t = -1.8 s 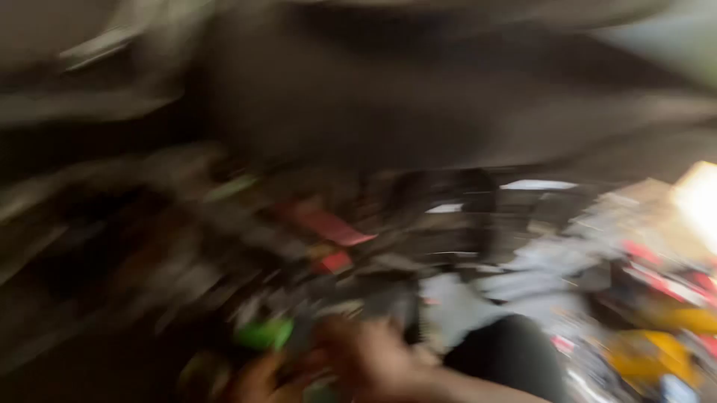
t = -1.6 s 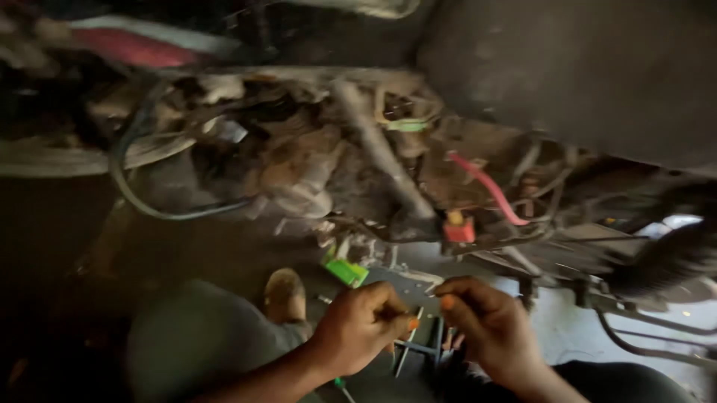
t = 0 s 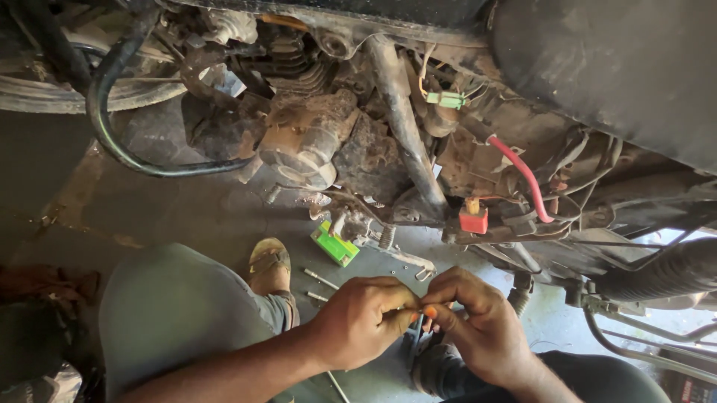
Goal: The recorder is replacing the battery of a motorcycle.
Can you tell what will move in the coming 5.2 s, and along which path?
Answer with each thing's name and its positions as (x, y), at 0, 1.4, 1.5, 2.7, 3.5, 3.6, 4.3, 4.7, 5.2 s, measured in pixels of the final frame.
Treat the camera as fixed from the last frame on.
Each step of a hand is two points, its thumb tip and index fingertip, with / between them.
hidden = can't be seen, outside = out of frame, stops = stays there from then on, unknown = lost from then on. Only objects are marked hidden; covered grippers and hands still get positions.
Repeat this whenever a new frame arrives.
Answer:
green motorcycle battery: (334, 244) (334, 244) (334, 244) (334, 244) (334, 244) (334, 244) (346, 244) (350, 250) (356, 261)
thin green wire: (418, 328) (426, 323) (408, 334) (370, 257) (339, 311) (350, 311) (483, 252) (537, 265) (611, 284)
left hand: (420, 320)/(419, 311) (390, 303)/(397, 298) (389, 315)/(400, 305) (275, 189)/(278, 198) (264, 182)/(269, 202) (261, 182)/(267, 205) (343, 294)/(347, 265) (355, 253)/(356, 244) (347, 257)/(357, 247)
right hand: (425, 312)/(426, 305) (423, 316)/(423, 308) (412, 314)/(415, 308) (448, 304)/(420, 305) (406, 397)/(422, 395) (413, 401)/(436, 399) (618, 346)/(596, 364) (508, 322)/(526, 338) (457, 324)/(460, 322)

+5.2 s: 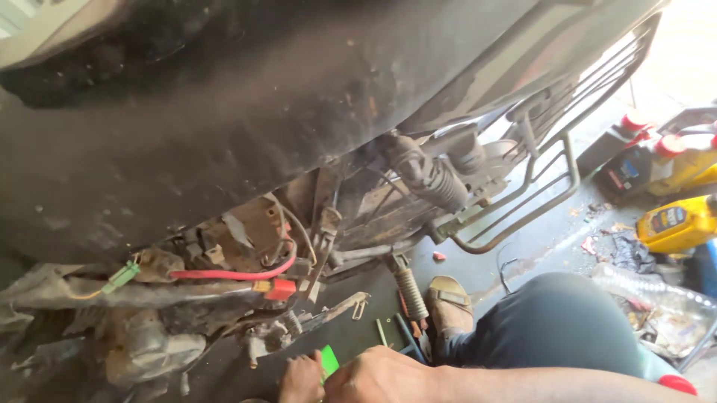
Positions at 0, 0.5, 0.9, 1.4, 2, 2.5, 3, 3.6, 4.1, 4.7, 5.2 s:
green motorcycle battery: (326, 362) (394, 331) (455, 261) (471, 257) (468, 252) (474, 246) (429, 252) (460, 246) (461, 265) (452, 259) (453, 260)
thin green wire: (337, 330) (388, 292) (454, 252) (511, 249) (478, 222) (524, 251) (448, 240) (476, 239) (501, 237) hidden hidden
left hand: (312, 371)/(311, 355) (400, 363)/(367, 308) (462, 288)/(443, 232) (475, 282)/(453, 251) (478, 282)/(464, 230) (478, 274)/(472, 226) (422, 241)/(429, 230) (461, 282)/(444, 228) (465, 290)/(452, 247) (444, 263)/(420, 245) (439, 266)/(412, 226)
right hand: outside (426, 299)/(429, 308) (521, 243)/(502, 269) (564, 208)/(544, 242) (550, 201)/(537, 236) (547, 210)/(529, 236) (496, 219)/(477, 237) (529, 198)/(505, 222) (550, 204)/(524, 225) (512, 241)/(493, 245) (530, 248)/(509, 252)

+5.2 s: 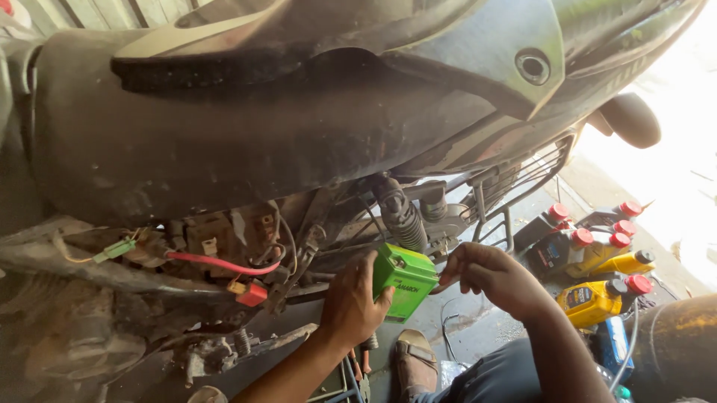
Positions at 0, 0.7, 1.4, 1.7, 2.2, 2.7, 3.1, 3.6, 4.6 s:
green motorcycle battery: (403, 281) (404, 277) (407, 277) (402, 273) (401, 272) (402, 270) (402, 268) (402, 266) (413, 277)
left hand: (392, 286)/(372, 249) (392, 280)/(376, 246) (394, 284)/(381, 249) (392, 281)/(388, 262) (393, 270)/(392, 247) (397, 268)/(398, 243) (397, 265)/(397, 242) (396, 266)/(399, 249) (398, 274)/(394, 273)
right hand: (467, 277)/(450, 278) (457, 262)/(438, 259) (446, 258)/(428, 253) (436, 274)/(424, 261) (422, 271)/(418, 270) (427, 262)/(419, 264) (419, 268)/(413, 269) (421, 267)/(419, 268) (485, 306)/(482, 307)

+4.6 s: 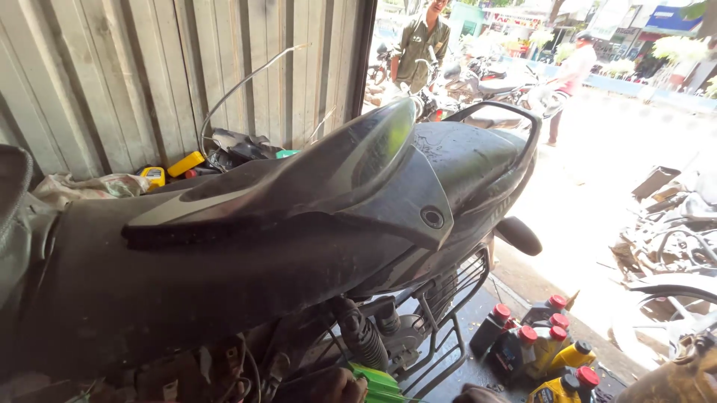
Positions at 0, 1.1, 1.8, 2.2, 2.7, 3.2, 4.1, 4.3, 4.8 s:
thin green wire: hidden (416, 379) (416, 372) (413, 362) (399, 349) (396, 348) (402, 359) hidden hidden
left hand: (364, 386)/(360, 386) (368, 392)/(365, 385) (368, 393)/(364, 383) (364, 377)/(358, 370) (361, 371)/(357, 365) (361, 370)/(357, 364) (363, 383)/(358, 377) stops
right hand: outside (443, 373)/(435, 356) (456, 369)/(450, 362) (448, 365)/(447, 357) (424, 369)/(426, 364) (422, 368)/(425, 366) (423, 372)/(425, 371) (427, 369)/(429, 371) (429, 380)/(432, 380)

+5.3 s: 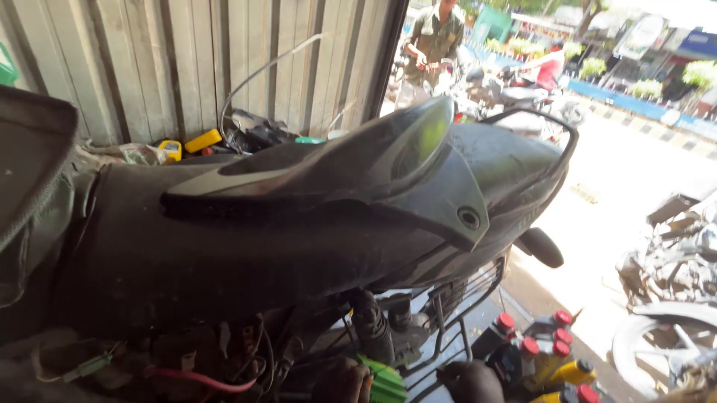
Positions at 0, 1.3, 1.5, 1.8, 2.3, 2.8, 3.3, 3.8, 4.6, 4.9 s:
thin green wire: hidden hidden (416, 356) (412, 349) (411, 348) (410, 349) (410, 345) (411, 342) stops
left hand: (370, 382)/(364, 377) (373, 380)/(370, 374) (373, 376)/(369, 371) (374, 369)/(369, 362) (373, 368)/(370, 360) (373, 368)/(370, 360) (373, 366)/(369, 358) (372, 361)/(368, 353) (374, 366)/(370, 359) (373, 360)/(369, 352)
right hand: (432, 390)/(425, 385) (436, 379)/(442, 381) (438, 382)/(446, 385) (437, 372)/(441, 371) (431, 371)/(434, 370) (429, 371)/(430, 369) (431, 367)/(432, 366) (431, 364)/(430, 363) (431, 368)/(433, 366) (435, 365)/(438, 363)

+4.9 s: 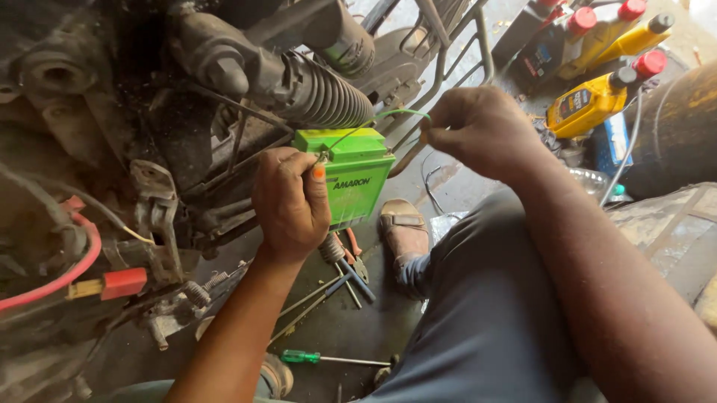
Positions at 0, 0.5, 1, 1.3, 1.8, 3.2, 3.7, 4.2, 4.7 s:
right hand: (424, 139)/(429, 134) (427, 131)/(433, 127) (426, 124)/(434, 122) (429, 124)/(431, 118) (425, 129)/(430, 122) (428, 122)/(430, 114) (428, 121)/(433, 113) (422, 127)/(428, 122) (421, 125)/(427, 118)

